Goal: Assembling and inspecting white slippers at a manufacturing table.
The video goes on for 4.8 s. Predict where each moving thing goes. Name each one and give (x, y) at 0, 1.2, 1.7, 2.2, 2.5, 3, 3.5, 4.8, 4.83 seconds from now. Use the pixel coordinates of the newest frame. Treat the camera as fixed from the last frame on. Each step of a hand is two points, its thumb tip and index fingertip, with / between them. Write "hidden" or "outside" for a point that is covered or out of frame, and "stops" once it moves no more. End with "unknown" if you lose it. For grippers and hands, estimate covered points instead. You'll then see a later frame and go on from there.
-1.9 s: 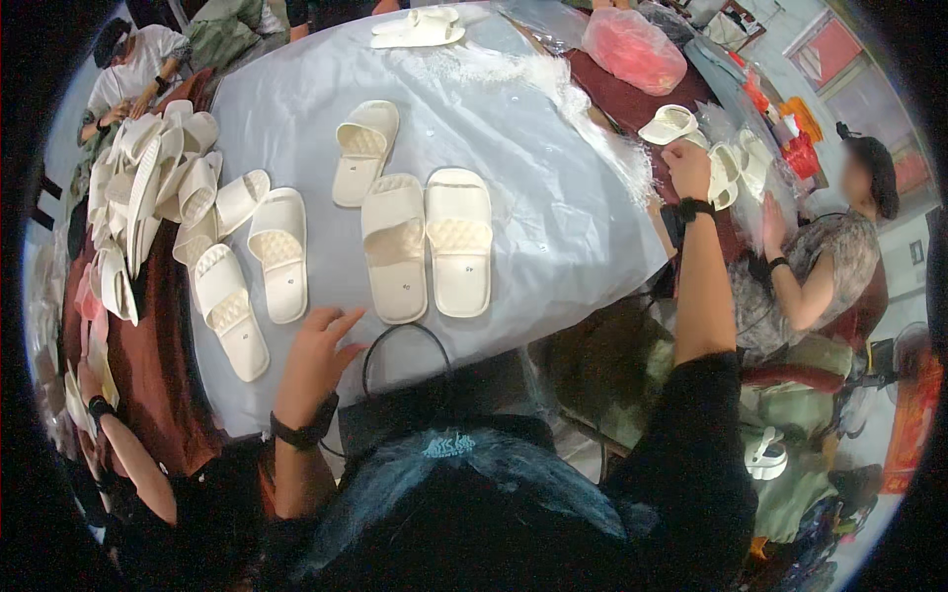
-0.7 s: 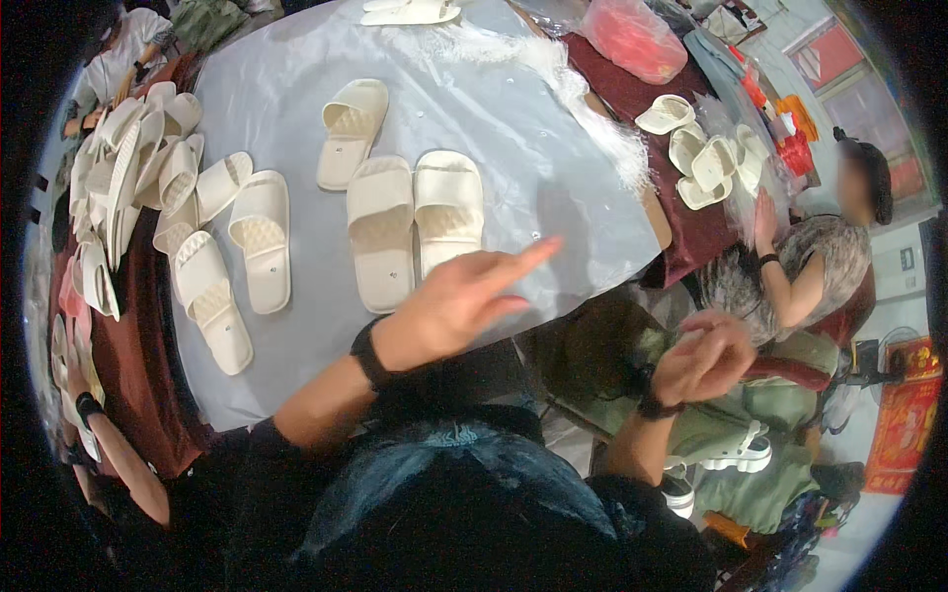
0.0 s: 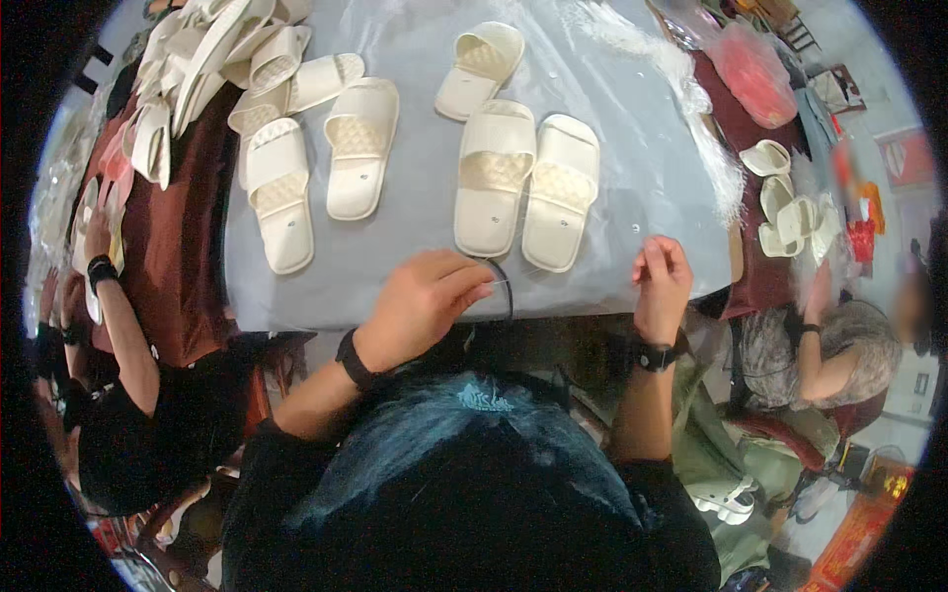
tiny size sticker: hidden hidden hidden hidden hidden hidden (577, 104) (588, 123) (590, 124)
left hand: (486, 291)/(489, 276) (481, 240)/(479, 225) (504, 194)/(493, 190) (507, 190)/(500, 184) (504, 190)/(504, 184) (504, 197)/(518, 169) (569, 111)/(570, 103) (582, 124)/(581, 126) (582, 124)/(581, 126)
right hand: (652, 241)/(647, 243) (536, 244)/(526, 221) (613, 166)/(608, 156) (578, 97)/(581, 92) (529, 95)/(533, 97) (536, 88)/(540, 94) (585, 101)/(584, 105) (613, 114)/(603, 122) (613, 114)/(602, 122)

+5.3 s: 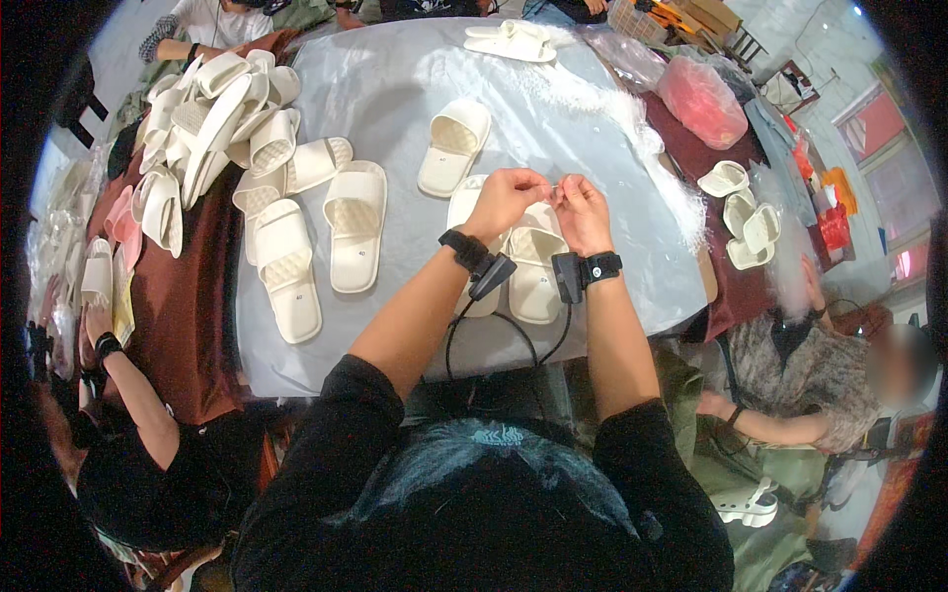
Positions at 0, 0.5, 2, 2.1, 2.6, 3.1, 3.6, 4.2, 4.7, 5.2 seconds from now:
white slide slipper: (474, 244) (474, 244) (474, 244) (474, 244) (474, 244) (474, 244) (474, 244) (511, 241) (747, 196) (725, 237)
white slide slipper: (535, 260) (535, 260) (535, 260) (535, 260) (535, 260) (535, 260) (535, 260) (569, 222) (771, 223) (749, 230)
tiny size sticker: (554, 188) hidden (538, 192) (539, 189) (543, 186) (545, 187) hidden hidden hidden (455, 489)
left hand: (546, 190)/(549, 190) (541, 195)/(541, 195) (531, 193)/(532, 193) (533, 193)/(533, 194) (542, 188)/(541, 191) (542, 193)/(540, 191) (497, 160)/(500, 157) (95, 354)/(95, 328) (328, 322)/(324, 320) (440, 479)/(460, 481)
right hand: (569, 179)/(565, 184) (552, 188)/(552, 190) (548, 186)/(545, 190) (546, 185)/(543, 188) (550, 186)/(550, 185) (548, 188)/(549, 186) (577, 199)/(580, 189) (518, 243)/(534, 227) (753, 200)/(761, 192) (491, 341)/(461, 323)

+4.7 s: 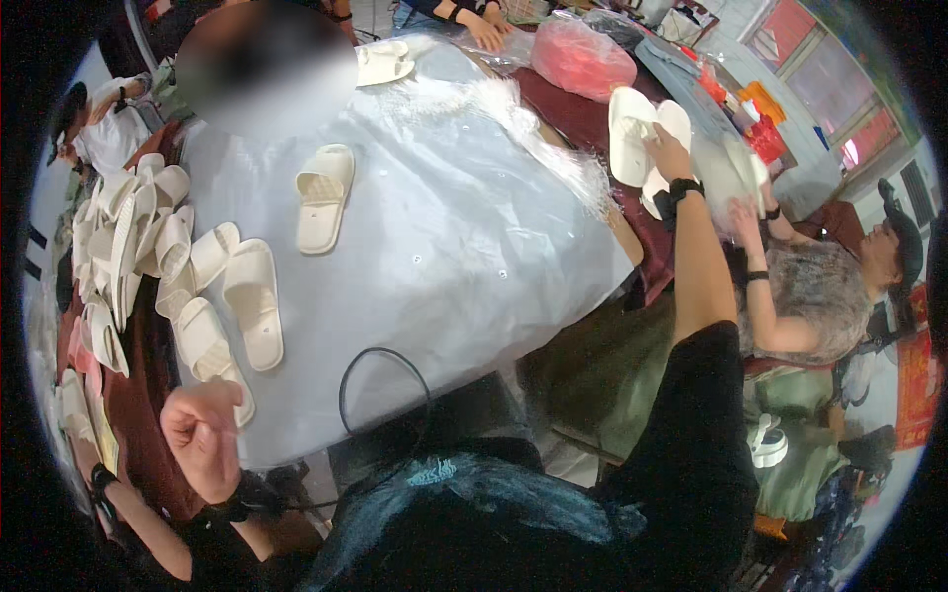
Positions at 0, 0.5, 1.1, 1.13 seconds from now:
white slide slipper: (631, 136) (563, 208) stops
white slide slipper: (668, 154) (549, 201) stops
tiny size sticker: hidden (341, 546) (274, 539) (274, 539)
left hand: (208, 429)/(215, 425) (326, 539)/(344, 538) (268, 538)/(279, 532) (265, 523)/(273, 515)
right hand: (639, 138)/(648, 126) (361, 397)/(331, 389) (360, 407)/(352, 409) (368, 396)/(363, 397)

